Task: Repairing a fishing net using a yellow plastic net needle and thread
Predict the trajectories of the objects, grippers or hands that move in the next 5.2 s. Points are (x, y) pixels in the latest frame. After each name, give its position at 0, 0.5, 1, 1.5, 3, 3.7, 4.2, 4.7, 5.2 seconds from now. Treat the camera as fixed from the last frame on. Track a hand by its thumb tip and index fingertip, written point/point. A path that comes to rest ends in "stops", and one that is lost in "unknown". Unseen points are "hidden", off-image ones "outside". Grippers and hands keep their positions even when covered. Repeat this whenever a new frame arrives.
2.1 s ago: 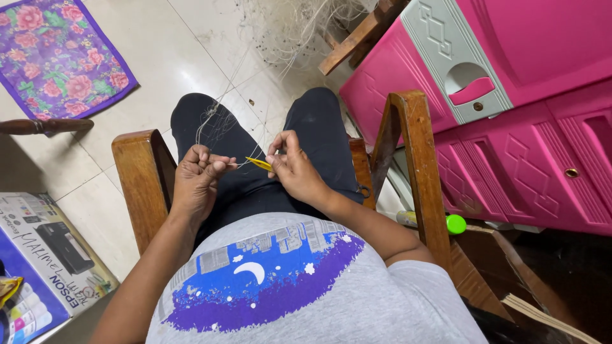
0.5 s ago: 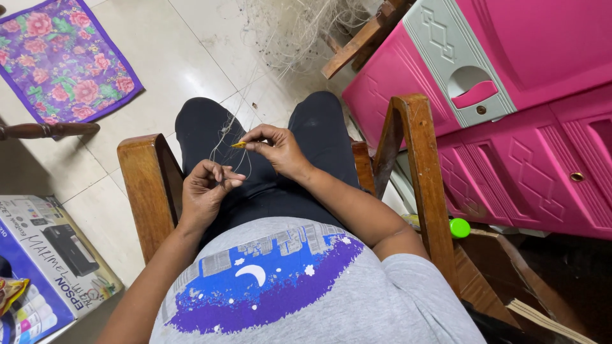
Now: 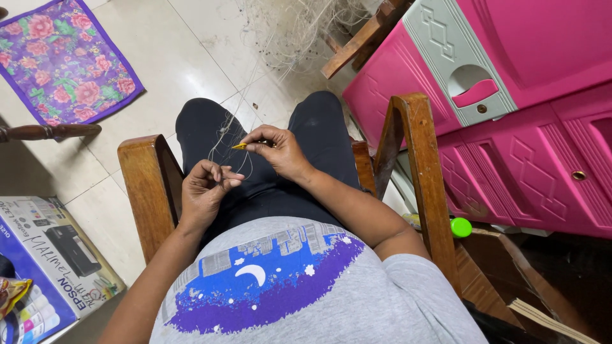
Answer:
yellow plastic net needle: (245, 146) (239, 147) (264, 135) (244, 184) (304, 160) (241, 186) (231, 179) (234, 196) (275, 188)
left hand: (241, 181)/(219, 181) (241, 181)/(219, 182) (239, 182)/(220, 180) (246, 185)/(227, 181) (212, 180)/(202, 181) (220, 180)/(209, 170) (221, 176)/(208, 168) (230, 169)/(215, 168) (227, 169)/(209, 171)
right hand: (243, 147)/(243, 139) (241, 149)/(239, 141) (251, 144)/(250, 151) (247, 186)/(240, 175) (303, 166)/(287, 156) (248, 185)/(227, 182) (229, 174)/(226, 174) (233, 210)/(233, 205) (301, 229)/(294, 216)

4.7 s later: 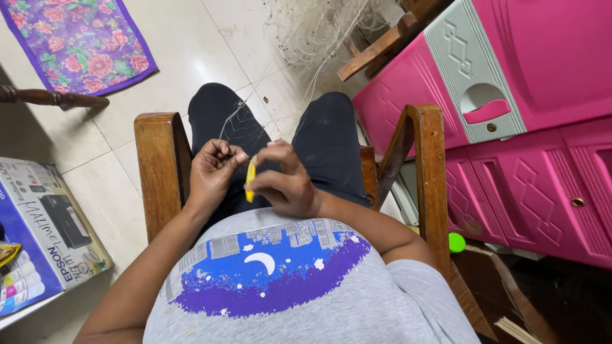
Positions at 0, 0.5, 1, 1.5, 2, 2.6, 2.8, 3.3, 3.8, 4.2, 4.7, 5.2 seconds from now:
yellow plastic net needle: (251, 180) (297, 174) (301, 182) (310, 184) (294, 179) (301, 179) (306, 179) (278, 183) (287, 158) (278, 158) (244, 165) (306, 169)
clear nylon fishing net: (242, 126) (241, 128) (239, 126) (239, 124) (248, 130) (240, 130) (243, 132) (251, 138) (247, 132) (249, 131) (253, 129) (246, 126)
left hand: (243, 155)/(228, 152) (242, 154)/(224, 153) (238, 158)/(218, 156) (238, 162)/(215, 154) (242, 167)/(223, 162) (225, 176)/(210, 163) (224, 182)/(214, 166) (253, 162)/(246, 161) (233, 154)/(232, 154) (233, 153)/(235, 153) (240, 154)/(241, 154) (233, 146)/(234, 147)
right hand: (248, 193)/(249, 188) (317, 218)/(313, 204) (274, 186)/(262, 182) (281, 187)/(262, 174) (265, 198)/(245, 195) (271, 196)/(252, 193) (275, 198)/(256, 194) (257, 190)/(243, 178) (263, 156)/(260, 158) (257, 157)/(260, 154) (244, 167)/(240, 158) (315, 162)/(313, 158)

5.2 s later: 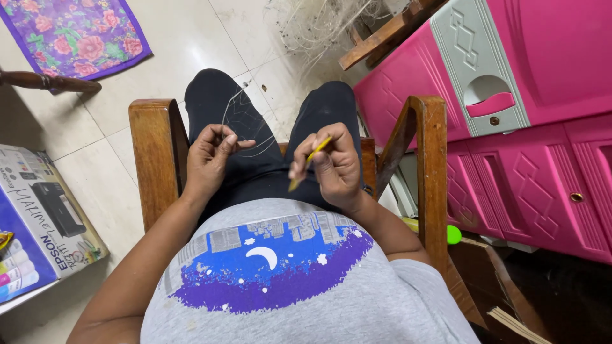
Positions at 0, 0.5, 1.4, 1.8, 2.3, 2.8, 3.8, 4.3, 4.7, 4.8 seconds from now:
yellow plastic net needle: (311, 161) (291, 171) (255, 155) (247, 150) (240, 154) (230, 170) (300, 162) (288, 181) (275, 183) (265, 190)
clear nylon fishing net: (246, 115) (247, 117) (242, 117) (246, 119) (246, 119) (248, 117) (234, 110) (250, 124) (257, 127) (254, 122)
left hand: (233, 135)/(234, 136) (231, 136)/(232, 138) (236, 152)/(221, 150) (228, 144)/(229, 150) (225, 142)/(231, 148) (234, 147)/(236, 153) (222, 136)/(225, 132) (240, 148)/(244, 145) (252, 167)/(243, 161) (252, 161)/(244, 156)
right hand: (321, 153)/(318, 149) (288, 173)/(277, 164) (262, 159)/(248, 152) (252, 150)/(246, 145) (243, 153)/(245, 149) (233, 166)/(226, 158) (289, 167)/(281, 164) (268, 188)/(261, 187) (265, 195)/(251, 186) (267, 193)/(245, 187)

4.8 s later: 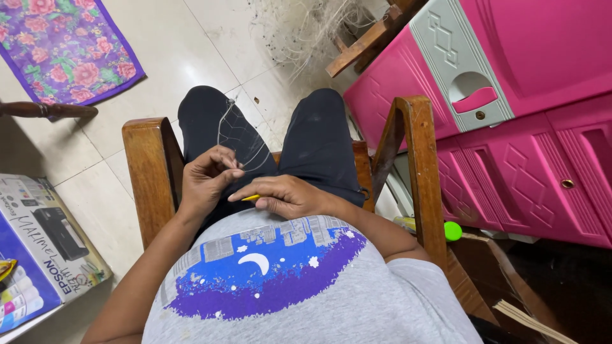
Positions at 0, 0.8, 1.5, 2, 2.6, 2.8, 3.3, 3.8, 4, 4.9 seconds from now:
yellow plastic net needle: (253, 198) (248, 200) (249, 198) (247, 200) (247, 201) (245, 200) (257, 170) (281, 166) (274, 149) (281, 161)
clear nylon fishing net: (241, 134) (241, 129) (226, 121) (247, 139) (248, 135) (252, 135) (230, 123) (231, 123) (232, 124) (228, 131)
left hand: (242, 171)/(234, 167) (234, 163)/(222, 161) (187, 131)/(215, 139) (217, 145)/(234, 132) (240, 160)/(242, 156) (246, 158)/(245, 155) (237, 161)/(214, 157) (236, 159)/(214, 159) (240, 160)/(217, 163) (229, 170)/(207, 171)
right hand: (256, 201)/(234, 197) (257, 199)/(233, 195) (256, 195)/(233, 189) (257, 199)/(234, 194) (256, 200)/(233, 195) (255, 200)/(232, 195) (262, 169)/(246, 162) (275, 152)/(279, 133) (270, 153)/(269, 147) (271, 136)/(261, 131)

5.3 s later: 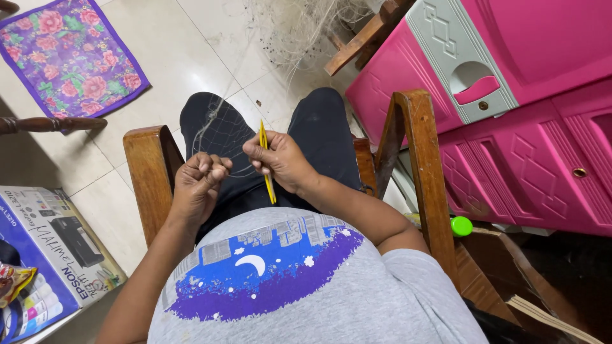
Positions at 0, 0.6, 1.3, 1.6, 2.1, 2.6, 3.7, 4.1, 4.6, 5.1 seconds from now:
yellow plastic net needle: (267, 162) (263, 168) (263, 168) (263, 168) (264, 167) (264, 168) (257, 174) (291, 156) (274, 157) (251, 165)
clear nylon fishing net: (223, 134) (226, 131) (225, 130) (225, 131) (223, 129) (224, 130) (215, 125) (205, 119) (219, 130) (223, 128)
left hand: (225, 172)/(204, 173) (223, 176)/(200, 176) (224, 179)/(200, 180) (225, 180)/(200, 181) (225, 175)/(201, 178) (221, 176)/(199, 180) (227, 172)/(207, 180) (205, 163)/(188, 170) (223, 175)/(204, 184) (228, 179)/(208, 186)
right hand: (245, 145)/(245, 148) (241, 159)/(242, 164) (242, 158)/(243, 164) (243, 160)/(244, 166) (244, 156)/(244, 161) (246, 154)/(245, 161) (248, 165)/(247, 140) (291, 157)/(297, 152) (278, 159)/(269, 152) (256, 167)/(251, 163)

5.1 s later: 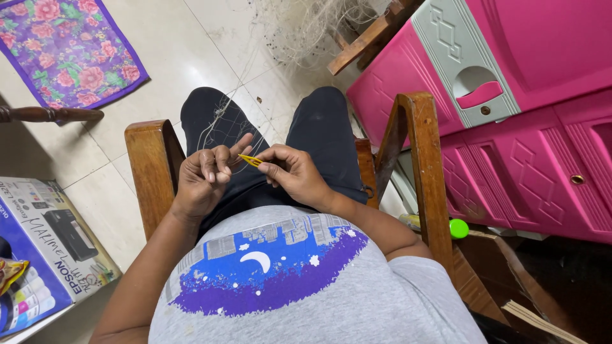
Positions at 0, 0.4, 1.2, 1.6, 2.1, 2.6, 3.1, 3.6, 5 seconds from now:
yellow plastic net needle: (254, 162) (254, 164) (277, 171) (274, 160) (253, 187) (236, 202) (231, 187) (232, 171) (261, 167)
clear nylon fishing net: (228, 124) (227, 126) (224, 123) (220, 119) (223, 138) (229, 142) (229, 137) (228, 134) (221, 132)
left hand: (231, 176)/(210, 183) (230, 178)/(210, 184) (231, 161)/(212, 171) (223, 159)/(204, 166) (207, 185)/(193, 181) (211, 186)/(210, 175) (219, 179)/(208, 170) (218, 175)/(208, 166) (211, 164)/(201, 164)
right hand: (259, 165)/(254, 161) (258, 167)/(253, 163) (268, 180)/(271, 174) (268, 170)/(262, 151) (249, 197)/(231, 187) (243, 206)/(219, 198) (240, 193)/(224, 183) (239, 173)/(231, 167) (242, 170)/(236, 160)

